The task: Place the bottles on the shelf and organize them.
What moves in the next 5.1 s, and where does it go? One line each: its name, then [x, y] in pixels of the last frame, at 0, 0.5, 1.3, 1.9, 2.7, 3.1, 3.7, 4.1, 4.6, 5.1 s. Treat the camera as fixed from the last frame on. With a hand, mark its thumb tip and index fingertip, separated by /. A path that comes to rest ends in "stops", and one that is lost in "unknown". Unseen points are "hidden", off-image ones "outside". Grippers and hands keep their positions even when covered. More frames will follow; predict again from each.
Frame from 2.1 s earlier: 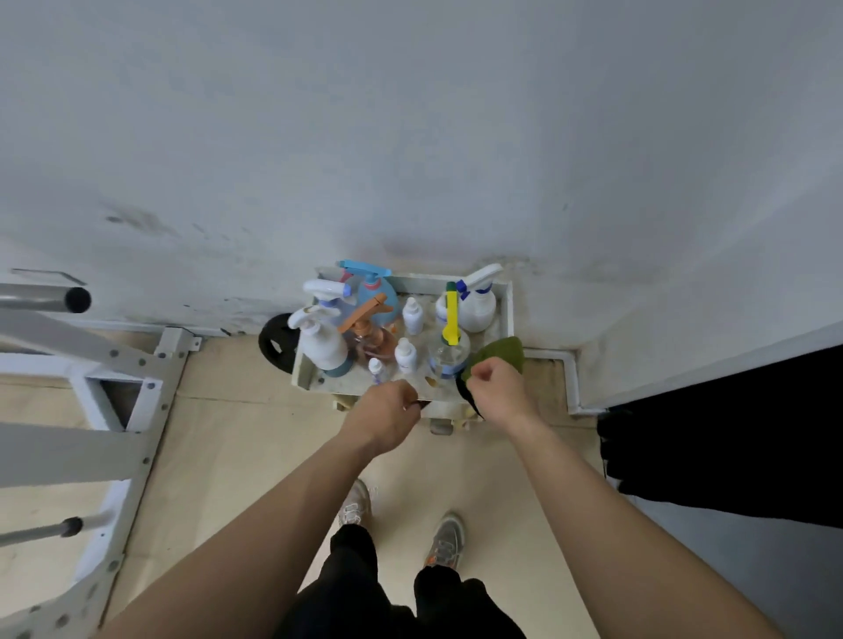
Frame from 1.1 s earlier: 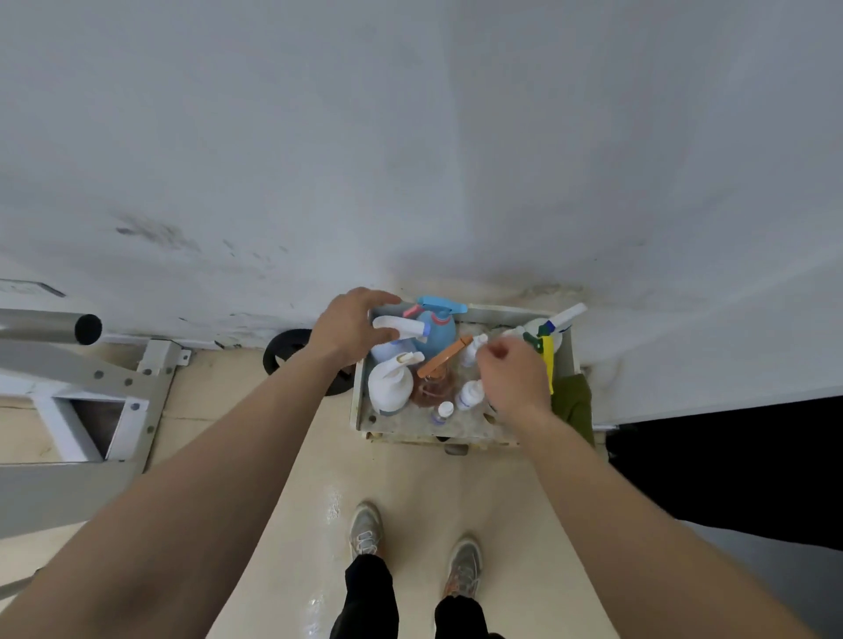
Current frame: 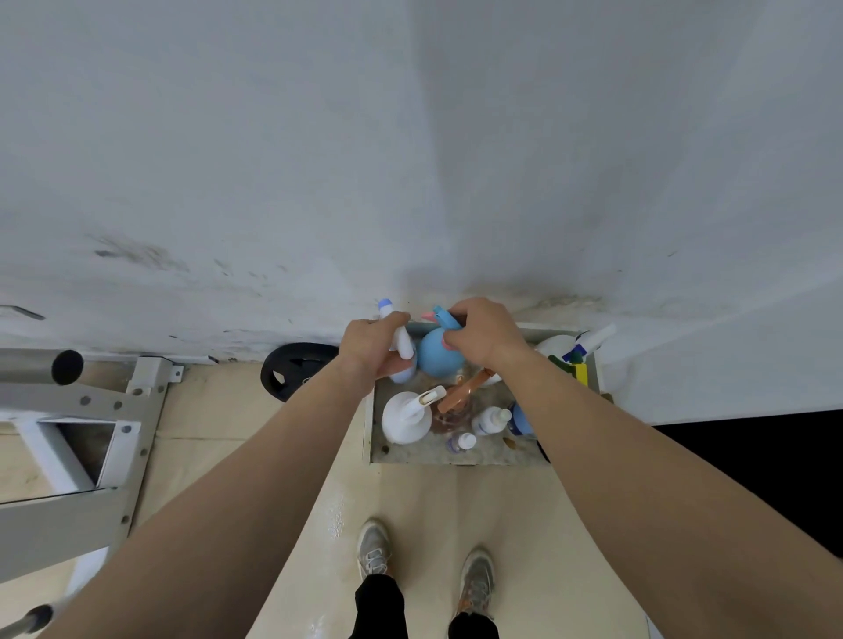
blue spray bottle with pink trigger: [441, 348] [450, 353] [459, 351] [460, 351] [463, 358] [462, 361] [491, 361] stops
all-white spray bottle: [407, 416] [407, 416] [407, 416] [407, 416] [407, 416] [407, 416] [411, 417] [412, 408] [402, 408] [408, 386]
left hand: [413, 313]/[401, 331] [413, 314]/[406, 330] [408, 330]/[405, 324] [412, 337]/[401, 320] [407, 335]/[403, 324] [409, 340]/[404, 323] [419, 416]/[414, 405] [426, 408]/[406, 395] [403, 404]/[391, 400] [397, 382]/[395, 377]
right hand: [451, 336]/[447, 330] [457, 339]/[458, 332] [470, 327]/[456, 316] [473, 328]/[457, 315] [475, 340]/[467, 321] [473, 339]/[466, 305] [496, 374]/[486, 354] [422, 410]/[404, 401] [407, 393]/[401, 388] [423, 362]/[405, 356]

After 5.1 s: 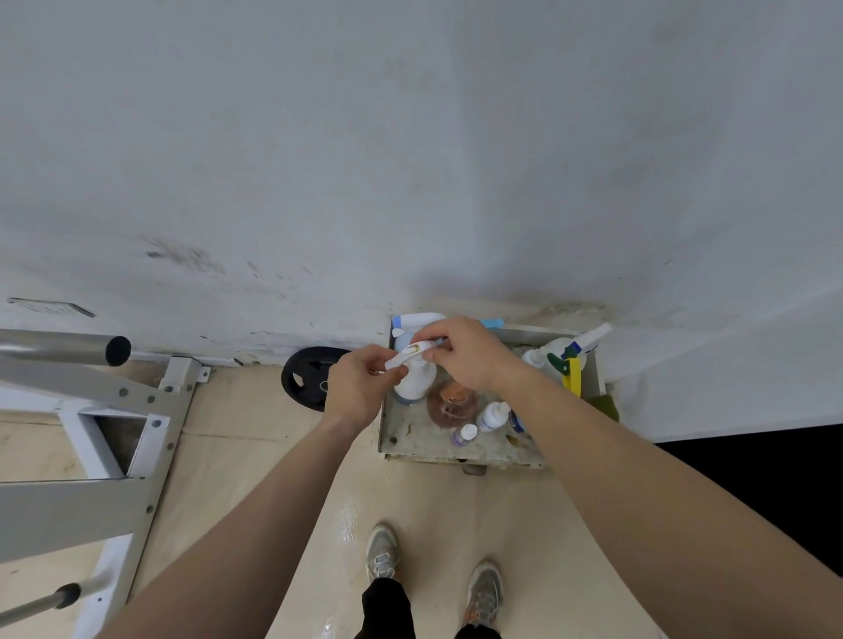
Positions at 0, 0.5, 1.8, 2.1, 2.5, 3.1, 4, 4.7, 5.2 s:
orange translucent spray bottle: [452, 403] [452, 403] [472, 393] [467, 389] [467, 390] stops
clear spray bottle with yellow trigger: [569, 377] [569, 377] [569, 377] [569, 377] [569, 377] [569, 377] [572, 414] [614, 458] [433, 486]
left hand: [404, 369]/[402, 364] [404, 368]/[401, 362] [450, 411]/[454, 395] [463, 409]/[469, 393] [469, 416]/[475, 394] [473, 411]/[477, 389] [501, 418]/[513, 414] [471, 446]/[478, 445] [385, 473]/[394, 469]
right hand: [427, 350]/[412, 345] [425, 355]/[408, 350] [462, 365]/[467, 373] [455, 368]/[450, 369] [493, 387]/[473, 376] [494, 377]/[480, 362] [555, 388]/[570, 390] [598, 398]/[627, 422] [429, 452]/[448, 462]

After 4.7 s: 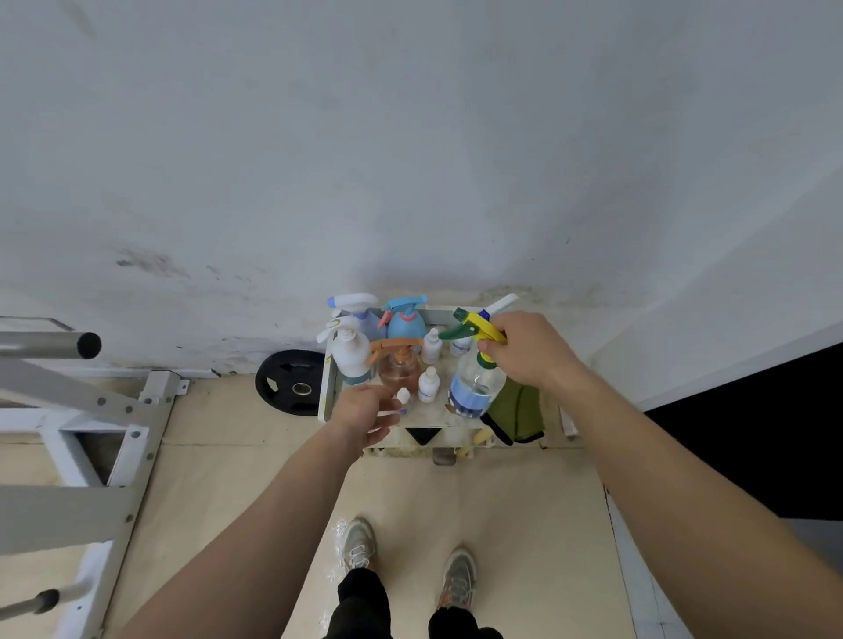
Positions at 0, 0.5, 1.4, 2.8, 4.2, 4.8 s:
clear spray bottle with yellow trigger: [476, 375] [349, 413] [340, 394] [349, 390] stops
white spray bottle with dark blue nozzle: [495, 308] [495, 308] [495, 308] [495, 308] [507, 311] [420, 394]
small white bottle: [428, 383] [428, 383] [428, 383] [468, 363] stops
tiny bottle with purple label: [402, 399] hidden hidden [436, 387] [450, 365] [450, 365]
left hand: [388, 395]/[396, 396] [316, 423]/[327, 422] [316, 404]/[330, 399] [447, 388]/[438, 381] [436, 411]/[423, 394] [368, 436]/[375, 440]
right hand: [480, 341]/[500, 356] [347, 397]/[360, 401] [344, 378]/[335, 375] [458, 364]/[462, 364] [535, 291]/[514, 280] [432, 367]/[417, 364]

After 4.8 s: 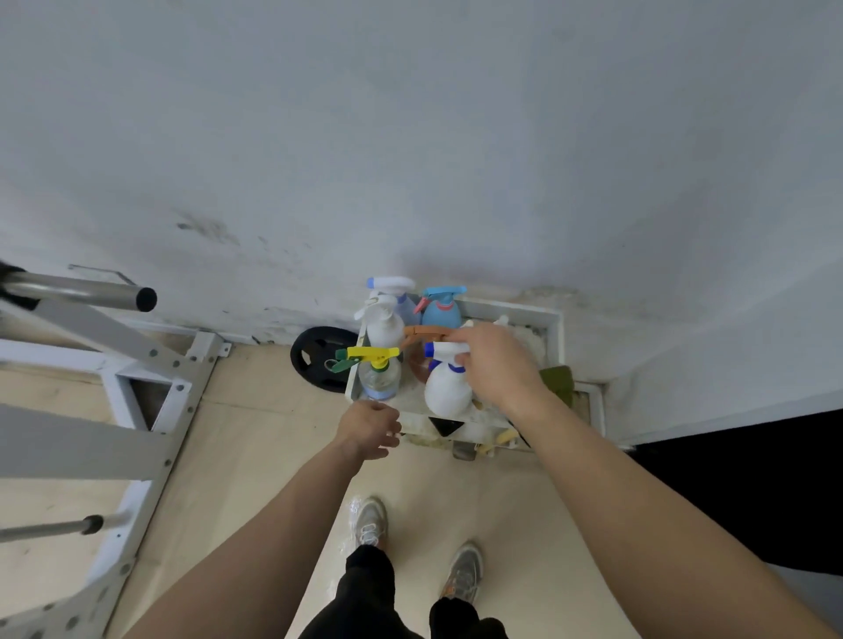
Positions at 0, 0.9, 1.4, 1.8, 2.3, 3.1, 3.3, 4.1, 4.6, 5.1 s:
clear spray bottle with yellow trigger: [378, 373] [373, 367] [383, 351] stops
white spray bottle with dark blue nozzle: [448, 385] [422, 395] [421, 399] [427, 400] [437, 396] [459, 396] stops
small white bottle: [496, 333] [496, 333] [496, 333] [496, 333] [496, 333] [496, 333] [496, 333] [501, 327] [542, 323] [546, 321]
left hand: [392, 419]/[398, 424] [371, 355]/[371, 370] [389, 412]/[397, 416] [410, 411]/[416, 403] [427, 417]/[422, 411] [449, 377]/[441, 365] [445, 384]/[437, 371] [485, 304]/[489, 299] [477, 307]/[479, 306] [516, 297]/[522, 299]
right hand: [464, 359]/[449, 355] [435, 373]/[423, 365] [426, 376]/[420, 370] [430, 376]/[426, 366] [449, 377]/[440, 367] [470, 374]/[460, 363] [473, 376]/[463, 364] [505, 328]/[496, 328] [555, 310]/[547, 311] [562, 311]/[553, 306]

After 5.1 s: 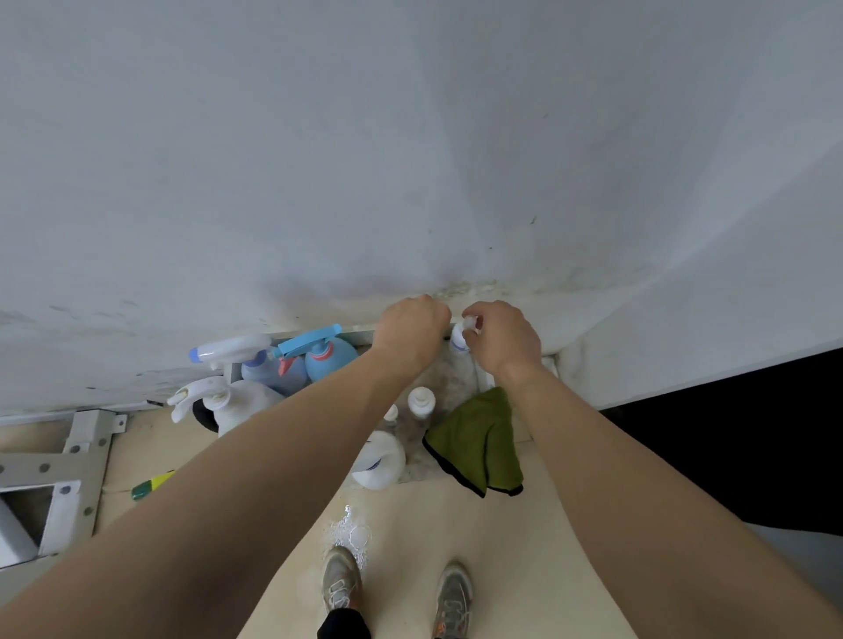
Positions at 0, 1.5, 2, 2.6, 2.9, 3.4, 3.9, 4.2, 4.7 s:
clear spray bottle with yellow trigger: [158, 484] [158, 484] [158, 484] [158, 484] [158, 484] [158, 484] [158, 484] [158, 484] [166, 532]
white spray bottle with dark blue nozzle: [378, 460] [378, 460] [378, 460] [378, 460] [370, 463] [391, 380] [377, 360] [373, 362] [347, 373]
small white bottle: [420, 403] [468, 360] stops
left hand: [411, 322]/[422, 321] [432, 358]/[425, 352] [437, 349]/[436, 350] [398, 362]/[391, 361] [315, 372]/[306, 383] [294, 353]/[294, 340] [293, 352]/[292, 341] [292, 354]/[294, 342] [131, 410]/[145, 401]
right hand: [475, 322]/[465, 316] [472, 349]/[476, 353] [474, 350]/[471, 355] [398, 430]/[380, 401] [354, 468]/[338, 447] [393, 366]/[381, 358] [385, 338]/[364, 335] [387, 343]/[364, 321] [214, 480]/[202, 454]

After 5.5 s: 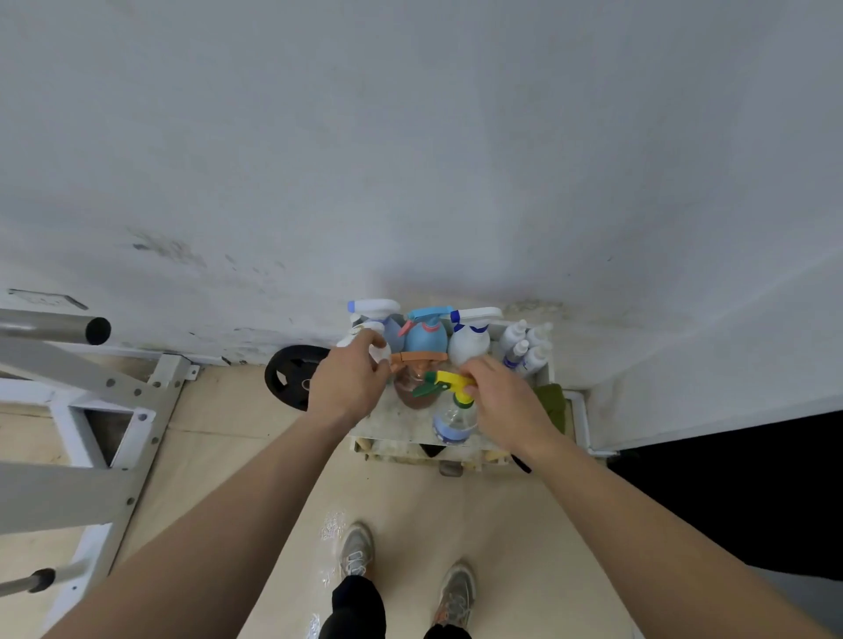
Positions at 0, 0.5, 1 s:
clear spray bottle with yellow trigger: [454, 410] [478, 369] [487, 371]
left hand: [382, 356]/[380, 344] [397, 353]/[405, 352] [395, 357]/[403, 354]
right hand: [466, 383]/[459, 376] [504, 350]/[489, 342] [509, 352]/[497, 348]

